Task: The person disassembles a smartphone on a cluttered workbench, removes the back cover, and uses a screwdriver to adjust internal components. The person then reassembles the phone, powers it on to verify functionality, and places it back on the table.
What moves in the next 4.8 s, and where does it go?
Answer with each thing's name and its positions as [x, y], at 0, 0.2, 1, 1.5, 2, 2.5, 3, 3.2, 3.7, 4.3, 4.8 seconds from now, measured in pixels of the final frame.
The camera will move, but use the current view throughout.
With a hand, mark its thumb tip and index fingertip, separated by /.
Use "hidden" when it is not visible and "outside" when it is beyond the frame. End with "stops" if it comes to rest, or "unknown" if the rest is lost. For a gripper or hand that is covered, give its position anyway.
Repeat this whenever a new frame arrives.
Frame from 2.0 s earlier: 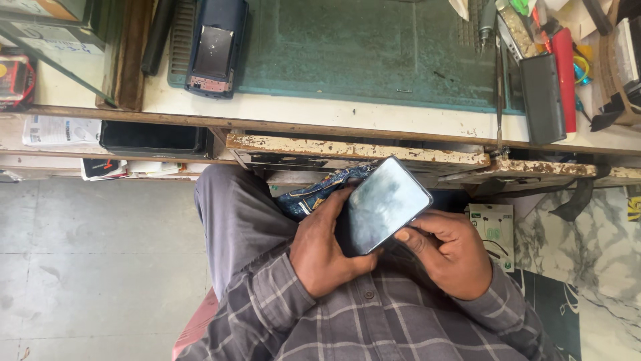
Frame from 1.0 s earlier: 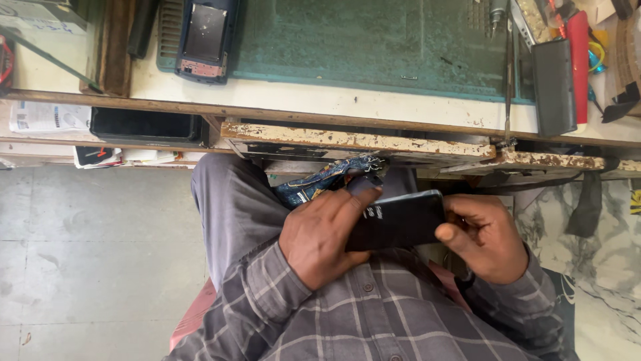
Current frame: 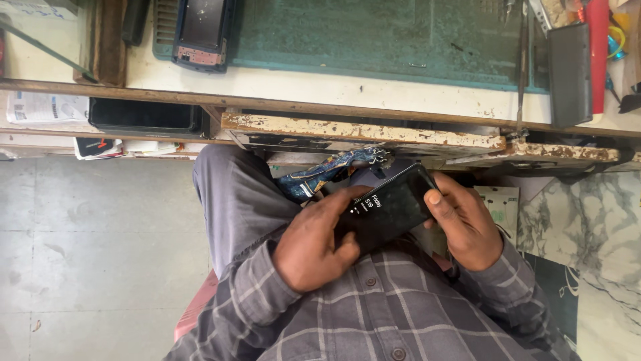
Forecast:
black smartphone with back cover off: [384, 211] [384, 211] [378, 193] [375, 193] [373, 193] [383, 219] [402, 202] [383, 196] [373, 235] [361, 210] [361, 209]
left hand: [361, 238]/[365, 188] [378, 227]/[360, 204] [308, 178]/[370, 169] [318, 184]/[375, 172] [310, 186]/[372, 170] [371, 246]/[386, 203] [311, 209]/[339, 165] [347, 205]/[339, 173] [315, 201]/[401, 208] [303, 194]/[386, 191] [303, 189]/[381, 180]
right hand: [432, 192]/[410, 195] [431, 194]/[409, 190] [378, 278]/[367, 217] [384, 245]/[389, 179] [376, 256]/[373, 196] [426, 209]/[418, 188] [433, 231]/[440, 219] [421, 225]/[423, 218] [422, 199]/[411, 201] [376, 288]/[360, 222] [380, 240]/[375, 185]

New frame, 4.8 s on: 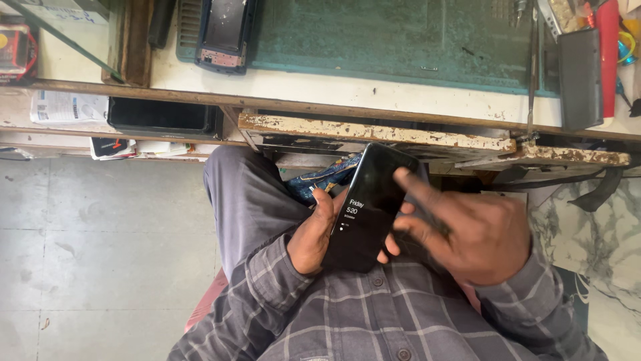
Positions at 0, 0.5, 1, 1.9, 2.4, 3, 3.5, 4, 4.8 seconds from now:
black smartphone with back cover off: [369, 208] [369, 202] [368, 205] [370, 213] [370, 219] [371, 227] stops
left hand: [311, 187]/[389, 179] [311, 188]/[390, 179] [309, 187]/[387, 178] [319, 186]/[398, 219] [324, 191]/[402, 223] [326, 195]/[403, 218] [325, 196]/[400, 227] [324, 196]/[400, 227] [326, 198]/[401, 233]
right hand: [387, 239]/[383, 184] [379, 258]/[375, 224] [381, 259]/[375, 231] [414, 211]/[421, 151] [414, 218]/[421, 163] [422, 211]/[423, 176] [422, 214]/[422, 179] [422, 212]/[423, 182] [424, 216]/[425, 184]

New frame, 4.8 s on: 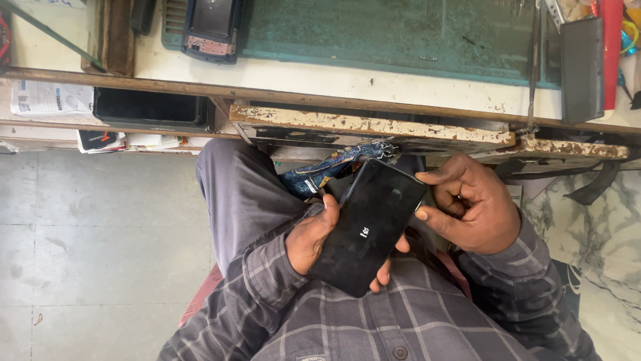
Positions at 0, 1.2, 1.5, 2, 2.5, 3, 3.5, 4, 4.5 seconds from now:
black smartphone with back cover off: [368, 228] [369, 206] [371, 228] [390, 187] [341, 213] [336, 214] [350, 207] [347, 204] [346, 204]
small metal pin: hidden hidden hidden hidden hidden hidden hidden [395, 217] [382, 219]
left hand: [323, 194]/[399, 230] [320, 189]/[392, 191] [326, 197]/[401, 202] [328, 192]/[362, 163] [334, 215]/[339, 156] [339, 232]/[338, 174] [360, 211]/[340, 181] [364, 200]/[350, 165] [364, 197]/[350, 164]
right hand: [423, 212]/[424, 180] [386, 214]/[418, 156] [418, 204]/[423, 184] [428, 223]/[438, 199] [413, 225]/[409, 210] [422, 204]/[415, 185] [419, 213]/[415, 199] [409, 222]/[408, 207] [394, 225]/[397, 214]

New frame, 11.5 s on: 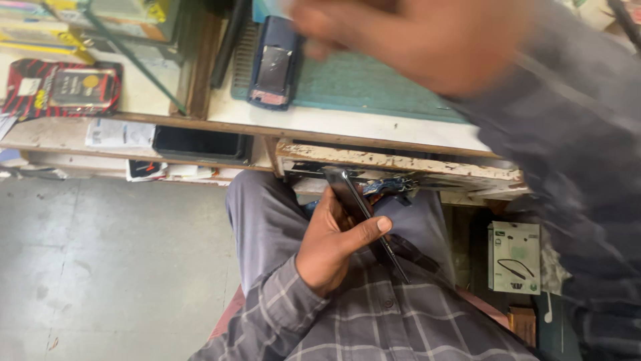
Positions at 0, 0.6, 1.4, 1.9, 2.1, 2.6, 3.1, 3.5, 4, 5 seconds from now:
black smartphone with back cover off: [366, 223] [430, 157] [451, 141] [442, 47] [436, 48] [426, 53] [433, 56] [446, 52] [450, 59] [450, 59]
flat dark grey case: [587, 123] [587, 123] [587, 123] [587, 123] [587, 123] [587, 123] [587, 123] [587, 123] [605, 111] [595, 122]
left hand: [386, 220]/[369, 186] [444, 140]/[420, 95] [479, 164]/[431, 67] [403, 86]/[374, 4] [398, 83]/[379, 8] [390, 84]/[373, 25] [393, 82]/[383, 11] [419, 69]/[421, 16] [424, 72]/[418, 24] [412, 85]/[410, 44]

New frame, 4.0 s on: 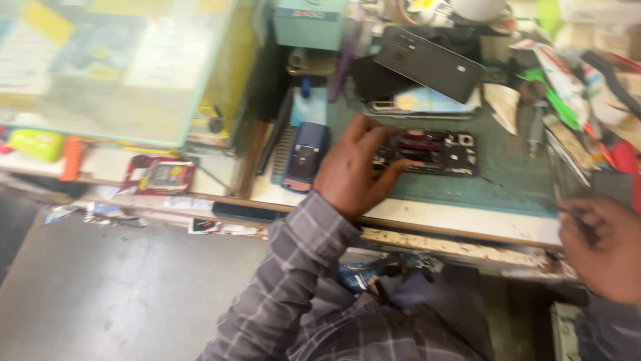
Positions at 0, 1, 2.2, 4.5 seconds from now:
flat dark grey case: [611, 188] [598, 197] hidden outside
left hand: [405, 165]/[396, 130] [402, 171]/[397, 140] [401, 175]/[398, 147] unknown
right hand: [557, 221]/[559, 206] [555, 212]/[563, 199] [503, 205]/[512, 204] outside

